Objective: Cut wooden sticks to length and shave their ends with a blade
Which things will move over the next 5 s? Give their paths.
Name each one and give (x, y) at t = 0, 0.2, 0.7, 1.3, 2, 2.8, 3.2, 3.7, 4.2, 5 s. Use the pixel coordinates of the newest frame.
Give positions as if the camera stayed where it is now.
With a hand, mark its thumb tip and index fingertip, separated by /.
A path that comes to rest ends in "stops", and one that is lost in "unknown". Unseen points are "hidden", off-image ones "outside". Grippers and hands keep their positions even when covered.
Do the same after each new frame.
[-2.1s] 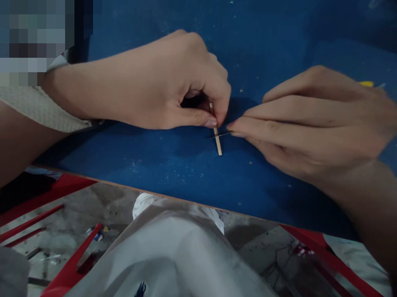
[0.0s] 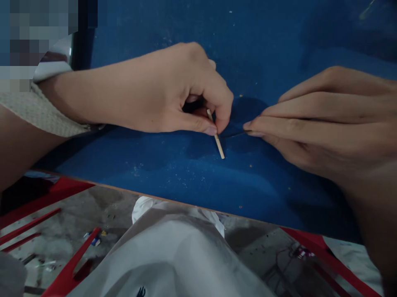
yellow utility knife: (239, 134) (239, 134) (238, 136) (238, 134) (233, 138) (233, 138) (230, 138) (219, 142) (234, 136) (225, 137)
left hand: (231, 128)/(208, 138) (227, 127)/(205, 139) (227, 126)/(203, 137) (224, 125)/(206, 137) (228, 127)/(203, 135) (217, 130)/(209, 139) (233, 110)/(207, 139) (210, 128)/(205, 140) stops
right hand: (261, 124)/(242, 133) (260, 125)/(245, 130) (259, 125)/(245, 138) (254, 123)/(240, 130) (247, 129)/(237, 133) (247, 128)/(239, 133) (241, 128)/(234, 133) (229, 126)/(228, 139) (245, 114)/(236, 127) (234, 123)/(225, 130)

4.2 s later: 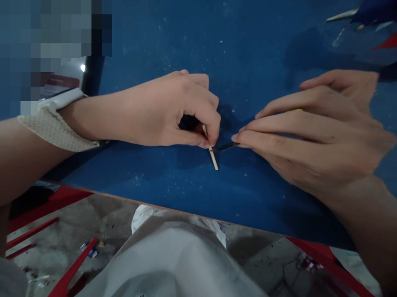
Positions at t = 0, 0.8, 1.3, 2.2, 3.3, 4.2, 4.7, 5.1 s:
yellow utility knife: (230, 146) (221, 147) (222, 147) (218, 150) stops
right hand: (239, 126)/(230, 138) (228, 135)/(220, 142) (228, 133)/(219, 144) (225, 137)/(213, 144) (224, 138)/(215, 148) (225, 142)/(211, 148) (223, 139)/(211, 148) (225, 138)/(212, 147)

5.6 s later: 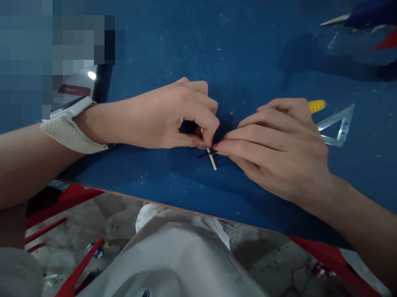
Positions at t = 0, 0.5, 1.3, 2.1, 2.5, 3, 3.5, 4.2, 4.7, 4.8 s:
small wooden stick: (210, 152) (204, 151) (200, 153) (200, 154) (201, 155) (201, 153) (203, 149) (202, 150) (208, 135) (206, 130)
yellow utility knife: (214, 152) (207, 152) (213, 150) (216, 150) (216, 150) (282, 107) (253, 153) (245, 151) (247, 133) (246, 130)
left hand: (209, 141)/(198, 154) (205, 141)/(192, 150) (203, 140)/(188, 154) (202, 141)/(192, 154) (203, 142)/(193, 154) (200, 141)/(196, 150) (203, 139)/(198, 149) (203, 138)/(198, 148) (201, 123)/(202, 135) (201, 119)/(202, 131)
right hand: (222, 139)/(211, 148) (212, 139)/(205, 149) (225, 138)/(213, 146) (231, 138)/(215, 145) (230, 137)/(216, 147) (225, 137)/(212, 145) (222, 137)/(218, 143) (215, 136)/(211, 141) (217, 124)/(212, 128) (219, 119)/(214, 125)

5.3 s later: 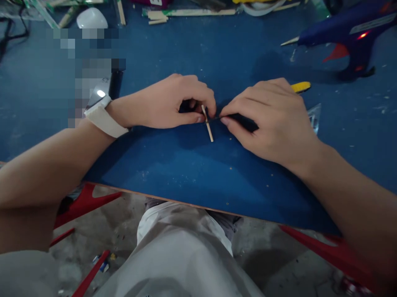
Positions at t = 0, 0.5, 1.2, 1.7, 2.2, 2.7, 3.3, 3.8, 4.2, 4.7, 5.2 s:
yellow utility knife: (244, 122) (245, 127) (239, 124) (239, 121) (244, 127) (226, 122) (225, 123) (223, 124) (231, 121) (238, 120) (239, 120)
right hand: (221, 116)/(218, 118) (226, 120)/(217, 123) (228, 121)/(219, 125) (225, 124)/(220, 119) (220, 123)/(210, 128) (228, 122)/(221, 122) (227, 121)/(220, 122) (227, 123)/(218, 124) (230, 121)/(223, 122) (238, 119)/(235, 120) (240, 118)/(236, 120)

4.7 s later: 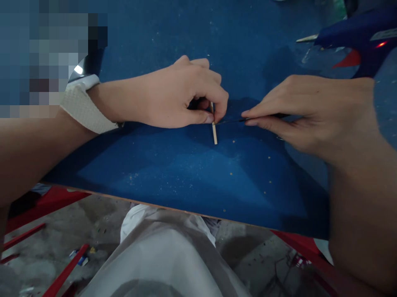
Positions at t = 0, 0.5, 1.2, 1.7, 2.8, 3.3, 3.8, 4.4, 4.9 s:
yellow utility knife: (243, 120) (243, 120) (237, 128) (247, 130) (243, 112) (246, 109) (247, 109) (252, 102) (241, 102)
left hand: (214, 118)/(208, 128) (214, 117)/(208, 126) (215, 117)/(206, 125) (215, 116)/(207, 125) (228, 109)/(214, 114) (241, 103)/(214, 111) (242, 102)/(210, 115) (222, 95)/(219, 107) (210, 92)/(205, 103)
right hand: (243, 120)/(239, 121) (245, 118)/(240, 121) (240, 130)/(236, 132) (237, 132)/(235, 131) (247, 109)/(243, 109) (250, 104)/(245, 106) (250, 105)/(240, 108) (252, 94)/(247, 104) (246, 96)/(240, 97)

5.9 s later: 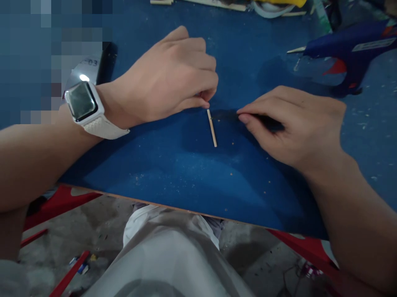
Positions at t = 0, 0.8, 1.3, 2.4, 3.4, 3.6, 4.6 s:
small wooden stick: (212, 126) (212, 139) stops
yellow utility knife: (237, 116) (233, 132) (232, 135) (232, 133) (231, 135) (221, 136) (227, 135)
left hand: (211, 94)/(197, 102) (214, 126)/(206, 136) (209, 130)/(206, 139) (215, 130)/(208, 137) stops
right hand: (240, 115)/(234, 115) (238, 130)/(234, 133) (237, 134)/(231, 134) (238, 132)/(233, 135) (231, 135)/(228, 138) (228, 132)/(223, 138) (229, 134)/(227, 137)

